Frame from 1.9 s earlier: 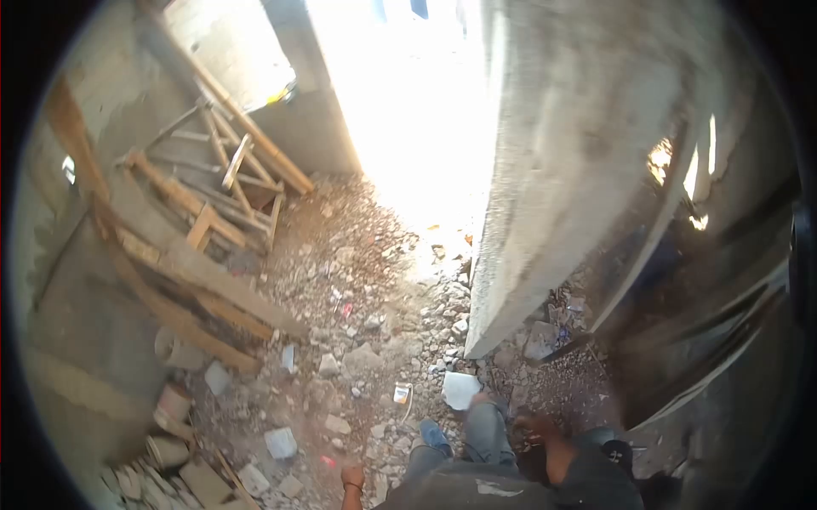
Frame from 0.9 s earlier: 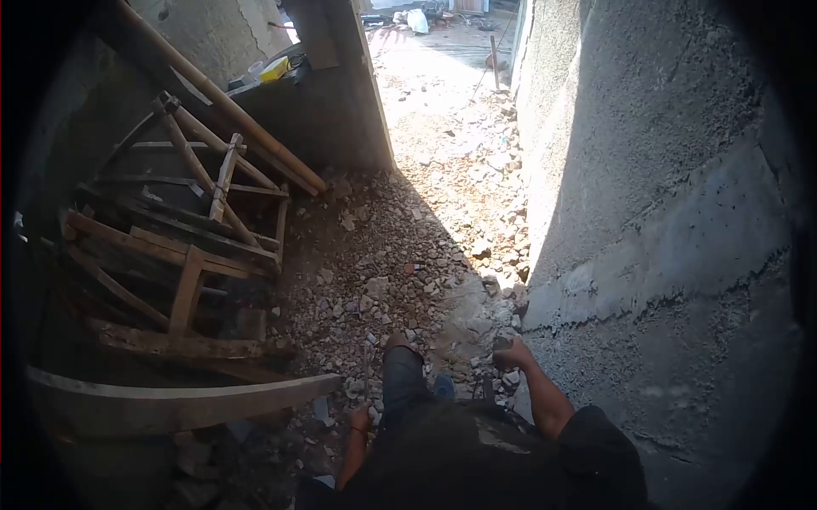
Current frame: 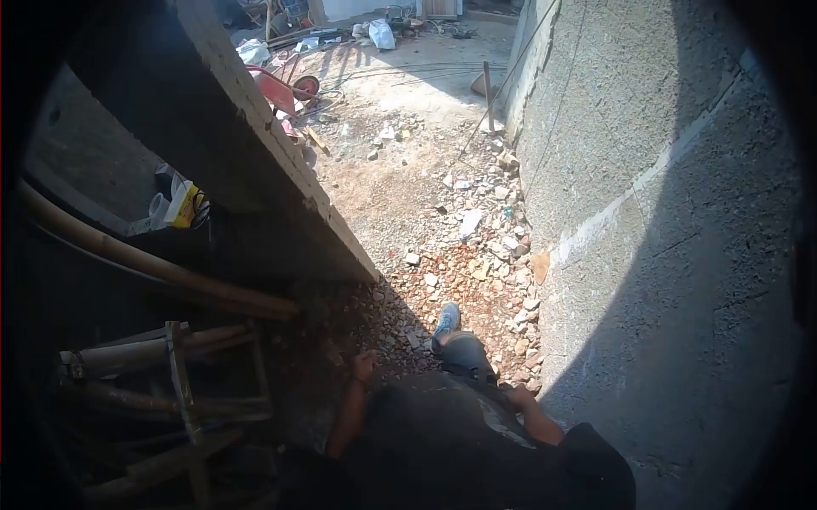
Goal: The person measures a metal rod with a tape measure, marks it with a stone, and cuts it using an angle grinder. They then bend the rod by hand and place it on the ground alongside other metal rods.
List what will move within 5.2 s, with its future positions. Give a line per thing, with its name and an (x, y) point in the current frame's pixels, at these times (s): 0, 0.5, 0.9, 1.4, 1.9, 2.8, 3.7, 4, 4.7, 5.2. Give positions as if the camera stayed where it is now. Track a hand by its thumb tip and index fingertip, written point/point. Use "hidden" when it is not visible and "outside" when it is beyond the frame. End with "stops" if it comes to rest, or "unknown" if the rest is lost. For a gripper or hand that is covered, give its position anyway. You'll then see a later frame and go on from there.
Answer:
orange tape measure with yellow blade: (506, 393) (504, 206) (489, 153) (472, 58) (462, 59) (449, 72) (479, 20) (475, 5) outside outside
short thin metal rod: hidden (386, 256) (384, 128) (419, 67) (441, 33) (511, 34) hidden hidden hidden hidden
left hand: (375, 351)/(377, 353) (394, 264)/(389, 268) (382, 132)/(377, 140) (408, 60)/(408, 63) (431, 32)/(428, 34) (500, 37)/(501, 40) (486, 17)/(486, 19) outside outside outside
right hand: (499, 399)/(508, 394) (496, 203)/(512, 201) (481, 150)/(496, 155) (466, 57)/(476, 61) (454, 55)/(465, 65) (448, 66)/(448, 76) (474, 19)/(482, 20) (472, 14)/(482, 17) (466, 21)/(472, 24) (478, 24)/(478, 27)

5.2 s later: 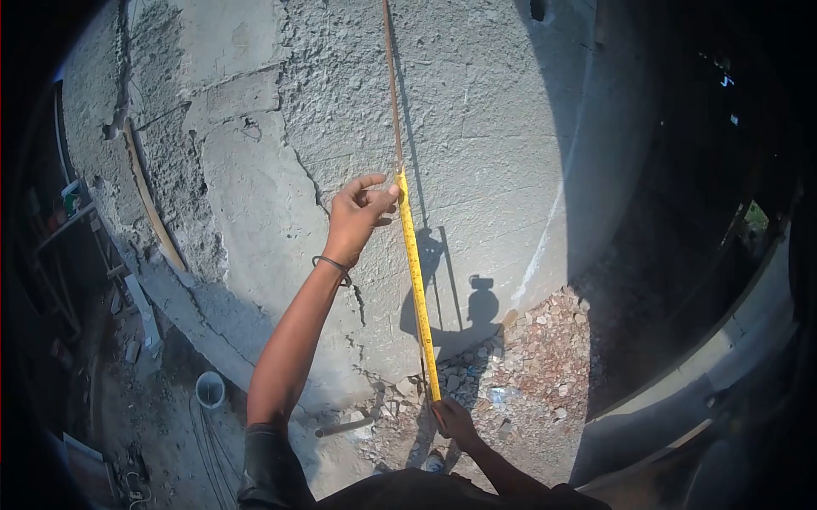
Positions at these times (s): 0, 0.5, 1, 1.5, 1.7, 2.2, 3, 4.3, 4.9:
orange tape measure with yellow blade: (439, 416) (420, 427) (376, 490) outside outside outside (105, 466) (100, 423) (110, 417)
left hand: (395, 188)/(385, 183) (363, 294)/(370, 291) outside/(267, 507) outside outside unknown
right hand: (437, 404)/(432, 406) (426, 418)/(423, 420) (388, 483)/(391, 482) outside outside outside (116, 469)/(119, 469) (103, 429)/(108, 431) (130, 454)/(134, 458)

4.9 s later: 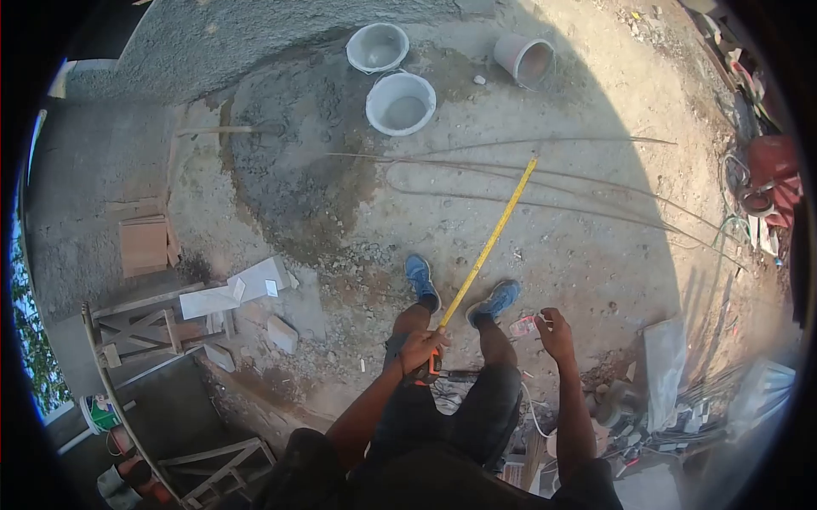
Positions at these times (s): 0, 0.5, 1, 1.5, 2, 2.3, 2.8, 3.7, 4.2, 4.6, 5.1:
orange tape measure with yellow blade: (430, 363) (349, 262) (345, 276) (364, 277) (379, 257) (388, 244) (396, 243) (412, 233) stops
long straight metal rod: (587, 196) (587, 196) (505, 178) (439, 229) (419, 236) (426, 241) (383, 238) (404, 231) stops
left hand: (443, 329)/(447, 344) (341, 238)/(354, 246) (330, 265)/(342, 262) (341, 274)/(352, 266) (360, 258)/(372, 249) (367, 244)/(381, 234) (331, 237)/(345, 230) (309, 226)/(320, 218) stops
right hand: (537, 318)/(544, 310) (522, 206)/(526, 195) (517, 192)/(519, 190) (457, 235)/(459, 232) (428, 241)/(428, 230) (394, 250)/(395, 237) (397, 249)/(393, 242) (411, 241)/(410, 233) stops

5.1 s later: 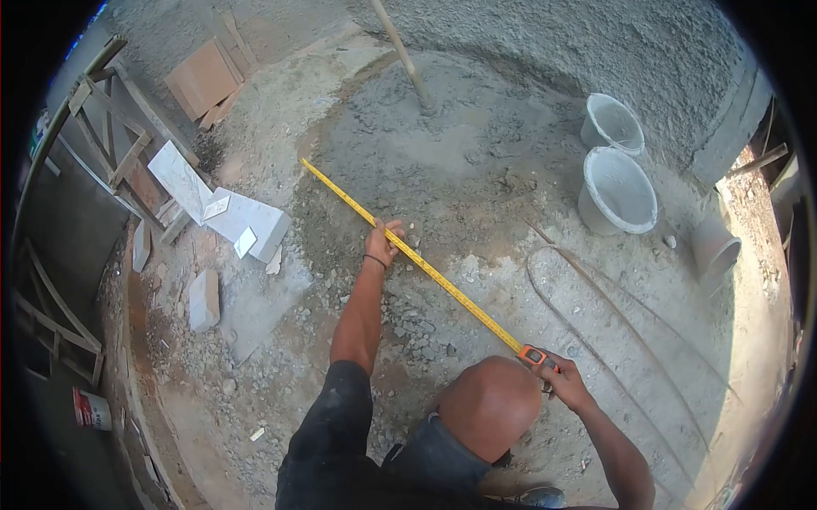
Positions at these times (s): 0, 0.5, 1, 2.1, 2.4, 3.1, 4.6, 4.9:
orange tape measure with yellow blade: (535, 357) (561, 358) (642, 443) (646, 468) (648, 471) (653, 470) (639, 468) (643, 468)
long straight metal rod: (511, 344) (520, 352) (585, 396) (589, 420) (584, 418) (593, 423) (564, 433) (572, 432)
left hand: (376, 217)/(400, 221) (401, 237)/(402, 244) (541, 356)/(545, 344) (498, 337)/(483, 334) (485, 335)/(476, 330) (528, 379)/(536, 367) (468, 361)/(461, 358) (471, 371)/(468, 363)
right hand: (537, 369)/(533, 352) (565, 372)/(563, 357) (643, 453)/(639, 441) (645, 474)/(642, 464) (645, 477)/(642, 468) (651, 473)/(645, 469) (632, 482)/(638, 475) outside

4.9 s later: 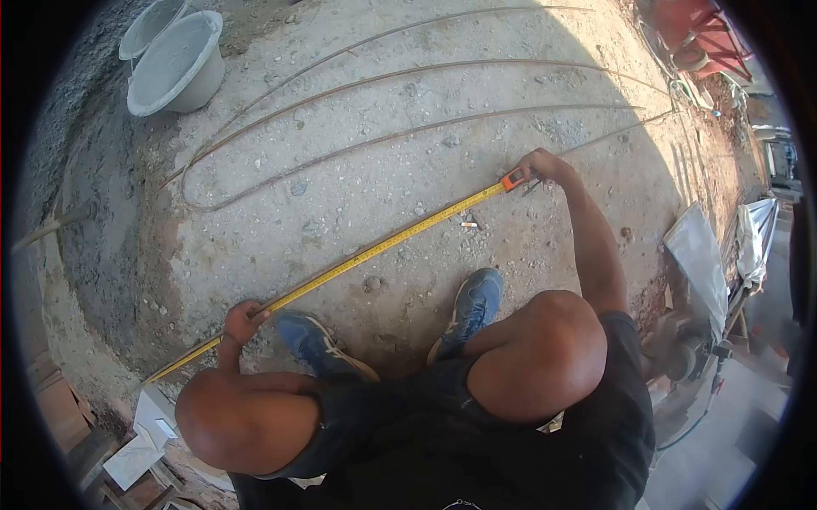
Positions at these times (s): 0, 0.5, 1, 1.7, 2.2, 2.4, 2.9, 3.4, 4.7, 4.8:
orange tape measure with yellow blade: (514, 178) (543, 166) (582, 161) (576, 160) (580, 159) (580, 159) (584, 158) (591, 158) stops
long straight metal rod: (408, 226) (425, 218) (425, 218) (445, 205) (450, 201) (455, 200) (463, 197) stops
left hand: (267, 314)/(260, 312) (259, 238)/(254, 229) (489, 167)/(493, 163) (509, 175)/(508, 174) (515, 174)/(512, 174) (519, 168)/(515, 169) (541, 165)/(535, 167) stops
right hand: (467, 347)/(490, 327) (548, 161)/(549, 167) (572, 165)/(569, 169) (572, 167)/(566, 165) (576, 163)/(570, 162) (576, 165)/(567, 160) (579, 166)/(567, 158) (582, 165)/(575, 162) stops

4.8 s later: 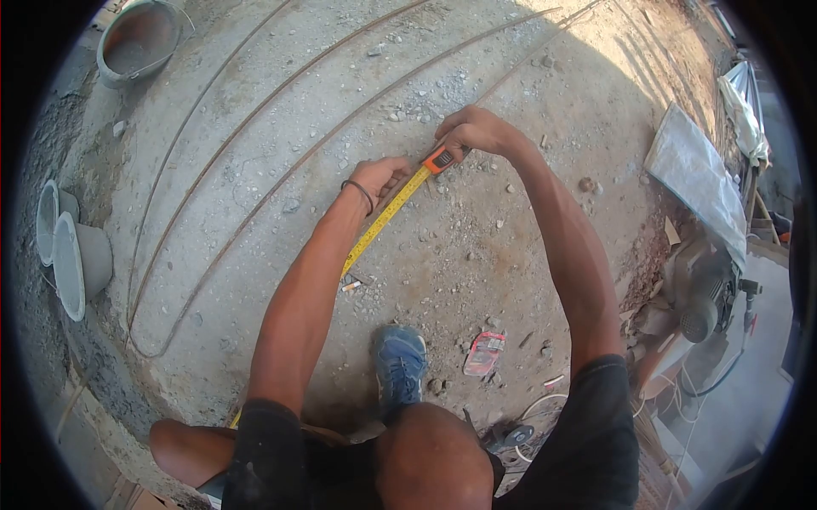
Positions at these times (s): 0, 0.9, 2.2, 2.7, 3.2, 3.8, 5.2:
orange tape measure with yellow blade: (440, 159) (314, 412) (195, 462) hidden hidden hidden hidden
long straight metal rod: (386, 201) (289, 307) (232, 366) (298, 313) (314, 301) (306, 289) (353, 299)
small whitish stone: hidden hidden hidden hidden (499, 489) (505, 488) (373, 334)
left hand: (408, 166)/(405, 173) (359, 199)/(358, 212) (250, 295)/(257, 300) (301, 302)/(306, 311) (310, 292)/(312, 301) (290, 286)/(293, 293) (352, 297)/(350, 301)
right hand: (460, 153)/(455, 150) (356, 408)/(335, 380) (260, 410)/(247, 382) (409, 405)/(414, 387) (463, 455)/(468, 453) (489, 476)/(494, 475) (366, 313)/(396, 295)

